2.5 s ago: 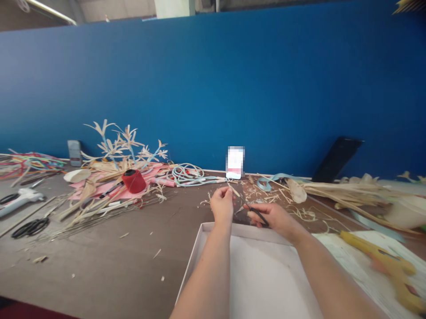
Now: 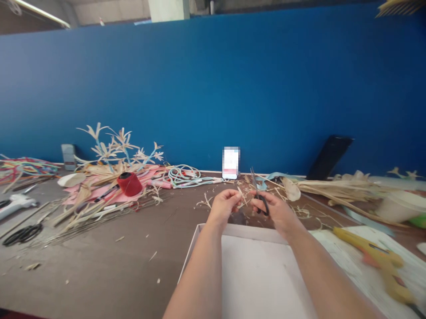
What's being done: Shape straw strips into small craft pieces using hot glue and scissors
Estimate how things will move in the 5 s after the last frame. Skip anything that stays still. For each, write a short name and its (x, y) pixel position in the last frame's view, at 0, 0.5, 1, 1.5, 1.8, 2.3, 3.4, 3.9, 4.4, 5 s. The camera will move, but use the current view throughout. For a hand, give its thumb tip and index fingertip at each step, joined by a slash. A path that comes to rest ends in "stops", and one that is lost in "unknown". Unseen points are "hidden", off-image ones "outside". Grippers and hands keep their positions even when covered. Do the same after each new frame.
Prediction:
black-handled scissors: (258, 193) (258, 196) (256, 198) (254, 202) (254, 203) (254, 203) (262, 194) (263, 195) (259, 197) (251, 206)
small straw craft piece: (241, 194) (248, 199) (246, 198) (238, 192) (237, 193) (239, 193) (252, 204) (254, 200) (245, 195) (238, 193)
left hand: (243, 194)/(240, 196) (248, 197)/(246, 199) (248, 196)/(246, 198) (241, 193)/(241, 194) (239, 193)/(235, 196) (243, 193)/(239, 194) (255, 206)/(252, 208) (253, 205)/(253, 203) (246, 198)/(246, 198) (239, 193)/(239, 195)
right hand: (252, 200)/(251, 192) (251, 205)/(250, 195) (249, 206)/(247, 196) (250, 208)/(246, 201) (249, 207)/(246, 200) (249, 207)/(246, 200) (254, 197)/(254, 191) (255, 195)/(256, 191) (251, 199)/(249, 194) (245, 209)/(241, 203)

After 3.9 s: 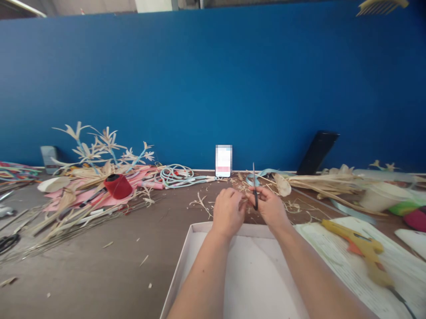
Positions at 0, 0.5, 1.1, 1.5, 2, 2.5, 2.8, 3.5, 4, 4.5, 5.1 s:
black-handled scissors: (255, 191) (251, 194) (243, 204) (244, 201) (243, 203) (243, 204) (242, 204) (249, 195) (250, 195) (244, 202) (240, 208)
small straw craft piece: (246, 197) (238, 192) (230, 191) (230, 190) (230, 191) (230, 191) (230, 191) (233, 195) (238, 194) (227, 188) (222, 185)
left hand: (245, 202)/(245, 200) (238, 195)/(238, 196) (231, 190)/(232, 193) (231, 190)/(232, 192) (231, 190)/(232, 193) (231, 191)/(231, 193) (231, 192)/(231, 194) (232, 190)/(230, 191) (239, 193)/(237, 193) (230, 189)/(229, 190) (225, 186)/(224, 188)
right hand: (247, 192)/(248, 188) (243, 197)/(242, 191) (237, 207)/(234, 200) (237, 205)/(235, 198) (237, 207)/(234, 201) (237, 208)/(234, 202) (237, 208)/(234, 202) (241, 200)/(240, 193) (242, 201)/(242, 193) (238, 206)/(236, 199) (235, 212)/(231, 205)

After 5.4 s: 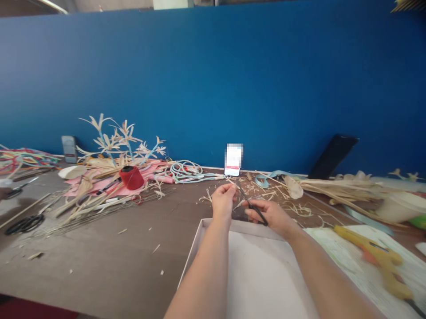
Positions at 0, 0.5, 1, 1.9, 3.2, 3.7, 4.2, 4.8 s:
left hand: (236, 185)/(235, 187) (235, 185)/(234, 186) (234, 185)/(233, 186) (236, 183)/(233, 186) (230, 182)/(229, 180) (230, 182)/(228, 182) (231, 181)/(231, 185) (233, 182)/(233, 187)

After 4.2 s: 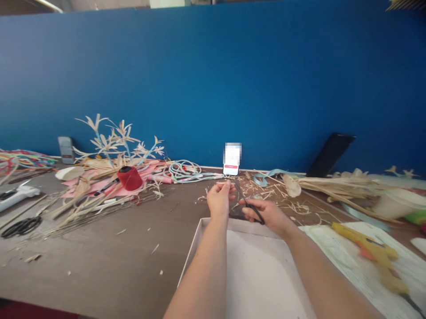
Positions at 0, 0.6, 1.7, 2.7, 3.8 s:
black-handled scissors: (248, 205) (248, 206) (248, 207) (263, 199) (259, 207)
small straw craft piece: (232, 184) (232, 185) (231, 186) (231, 185) (241, 188)
left hand: (230, 180)/(230, 184) (231, 181)/(232, 186) (231, 181)/(230, 187) (231, 181)/(231, 187) (243, 191)/(244, 193)
right hand: (244, 209)/(239, 203) (243, 209)/(239, 204) (243, 209)/(239, 204) (255, 202)/(261, 200) (272, 199)/(269, 195)

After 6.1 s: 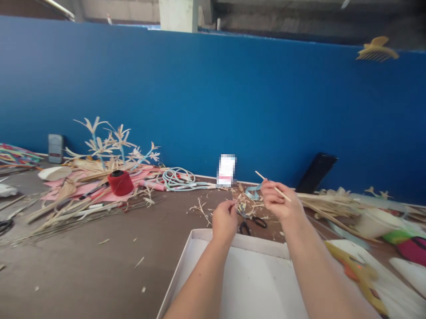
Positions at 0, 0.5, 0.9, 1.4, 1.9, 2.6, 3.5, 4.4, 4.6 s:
long straw strip: (274, 187) (249, 198) (244, 202) (244, 203) (244, 203) (239, 204) (236, 202) (247, 194) (239, 205)
left hand: (235, 207)/(238, 203) (234, 202)/(235, 203) (236, 202)/(236, 202) (233, 202)/(232, 197) (235, 206)/(237, 204) (236, 203)/(236, 205) (237, 202)/(235, 209) (232, 200)/(234, 205) (235, 202)/(236, 207)
right hand: (269, 185)/(270, 180) (248, 196)/(244, 195) (244, 201)/(241, 201) (243, 203)/(239, 200) (242, 203)/(238, 200) (240, 205)/(236, 200) (241, 207)/(236, 199) (250, 199)/(248, 190) (241, 206)/(237, 199)

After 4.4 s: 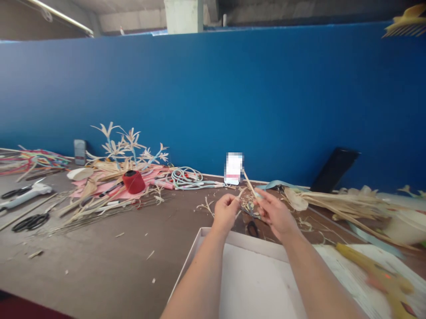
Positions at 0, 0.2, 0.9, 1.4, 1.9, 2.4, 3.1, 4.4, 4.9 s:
small straw craft piece: (240, 194) (244, 195) (242, 197) (242, 202) (237, 194) (224, 190) (209, 189) (239, 201) (246, 207)
long straw strip: (254, 192) (245, 203) (261, 189) (240, 199) (275, 193) (271, 199) (281, 207) stops
left hand: (238, 199)/(240, 203) (241, 200)/(242, 206) (239, 202)/(241, 206) (241, 204)/(240, 208) (236, 199)/(237, 204) (225, 194)/(227, 197) (211, 191)/(213, 195) (239, 203)/(239, 209) (243, 205)/(243, 208)
right hand: (257, 197)/(255, 188) (247, 204)/(243, 197) (262, 195)/(263, 187) (245, 205)/(240, 200) (281, 201)/(280, 189) (264, 200)/(259, 196) (237, 185)/(233, 182) (245, 201)/(241, 196) (247, 198)/(245, 197)

